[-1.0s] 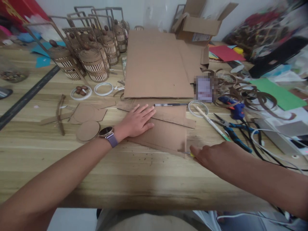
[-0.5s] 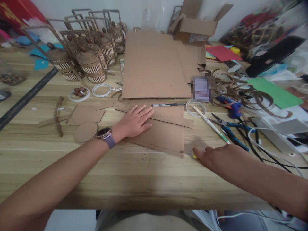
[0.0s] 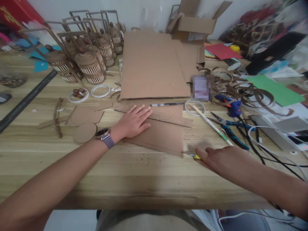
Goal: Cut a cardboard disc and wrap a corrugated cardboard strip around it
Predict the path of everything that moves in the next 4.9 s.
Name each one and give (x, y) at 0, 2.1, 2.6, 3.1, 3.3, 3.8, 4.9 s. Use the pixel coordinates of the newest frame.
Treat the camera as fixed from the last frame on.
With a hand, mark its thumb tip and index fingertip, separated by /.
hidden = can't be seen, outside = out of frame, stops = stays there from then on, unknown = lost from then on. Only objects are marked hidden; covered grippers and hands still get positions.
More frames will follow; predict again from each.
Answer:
yellow and black utility knife: hidden hidden (177, 150) (195, 156) (198, 157) hidden (150, 143)

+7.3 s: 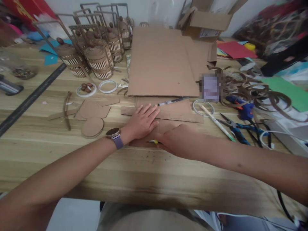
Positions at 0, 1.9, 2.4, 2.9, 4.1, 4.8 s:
yellow and black utility knife: (156, 142) (159, 144) (171, 145) (166, 139) (186, 145) (147, 141)
right hand: (161, 141)/(159, 139) (173, 142)/(164, 145) (182, 143)/(175, 146) (169, 142)/(166, 140) (190, 144)/(188, 145) (150, 142)/(152, 140)

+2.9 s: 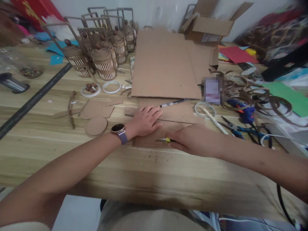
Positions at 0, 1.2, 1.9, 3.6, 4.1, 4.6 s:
yellow and black utility knife: (168, 140) (187, 146) (150, 141) hidden hidden hidden
right hand: (171, 143)/(168, 141) (192, 145)/(190, 146) (153, 142)/(155, 140) unknown

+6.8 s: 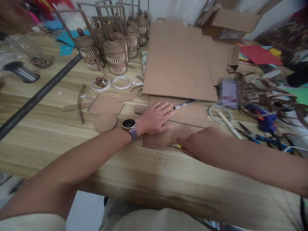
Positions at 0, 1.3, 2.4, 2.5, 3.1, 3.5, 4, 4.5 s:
yellow and black utility knife: (179, 146) hidden (247, 156) (246, 149) (219, 131) stops
small rectangular cardboard sheet: (177, 133) (177, 131) (181, 137) (182, 137) (181, 133) (183, 133) stops
long tapered cardboard strip: (179, 118) (179, 118) (183, 119) (183, 119) (189, 115) stops
left hand: (172, 128)/(174, 111) (172, 128)/(174, 111) (171, 127)/(174, 111) (171, 124)/(174, 111) (142, 148)/(142, 137) (148, 144)/(148, 134) (156, 147)/(158, 136) (160, 150)/(157, 134)

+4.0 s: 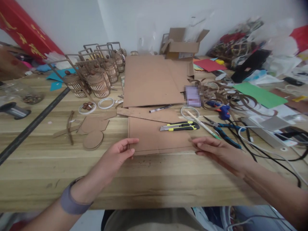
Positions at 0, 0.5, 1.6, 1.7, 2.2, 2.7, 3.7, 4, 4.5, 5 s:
yellow and black utility knife: (180, 127) (180, 127) (180, 127) (180, 127) (180, 127) (180, 127) (180, 127) (180, 127) (180, 127) (178, 135)
small rectangular cardboard sheet: (161, 135) (160, 135) (163, 136) (163, 136) (162, 138) (162, 139) (161, 141) (160, 139) (159, 137) (157, 142)
cardboard disc: (93, 139) (93, 139) (93, 139) (93, 139) (103, 138) (138, 151) (144, 137) (144, 136) (145, 135) (147, 143)
left hand: (136, 150)/(139, 141) (139, 152)/(138, 140) (127, 151)/(125, 138) (119, 146)/(114, 135) (108, 140)/(105, 138) (134, 151)/(137, 151) (141, 141)/(142, 136) (155, 155)/(154, 144) (157, 151)/(159, 141) (156, 162)/(160, 151)
right hand: (195, 144)/(192, 143) (190, 148)/(186, 139) (195, 146)/(188, 133) (195, 146)/(189, 133) (192, 144)/(186, 137) unknown

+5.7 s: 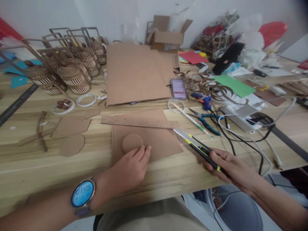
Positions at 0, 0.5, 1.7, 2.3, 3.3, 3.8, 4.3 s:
yellow and black utility knife: (202, 151) (211, 149) (197, 146) (199, 142) (197, 140) (195, 146) (199, 147)
small rectangular cardboard sheet: (145, 141) (146, 140) (145, 134) (146, 131) (146, 127) (145, 128) (147, 129)
left hand: (145, 163)/(150, 155) (147, 162)/(150, 153) (155, 157)/(160, 142) (152, 145)/(161, 134) (156, 138)/(168, 132) (162, 145)/(170, 136) (167, 139)/(172, 129)
right hand: (206, 152)/(206, 165) (213, 158)/(210, 151) (204, 150)/(192, 140) (208, 148)/(194, 137) (204, 146)/(193, 137) (200, 152)/(191, 140) (201, 153)/(195, 142)

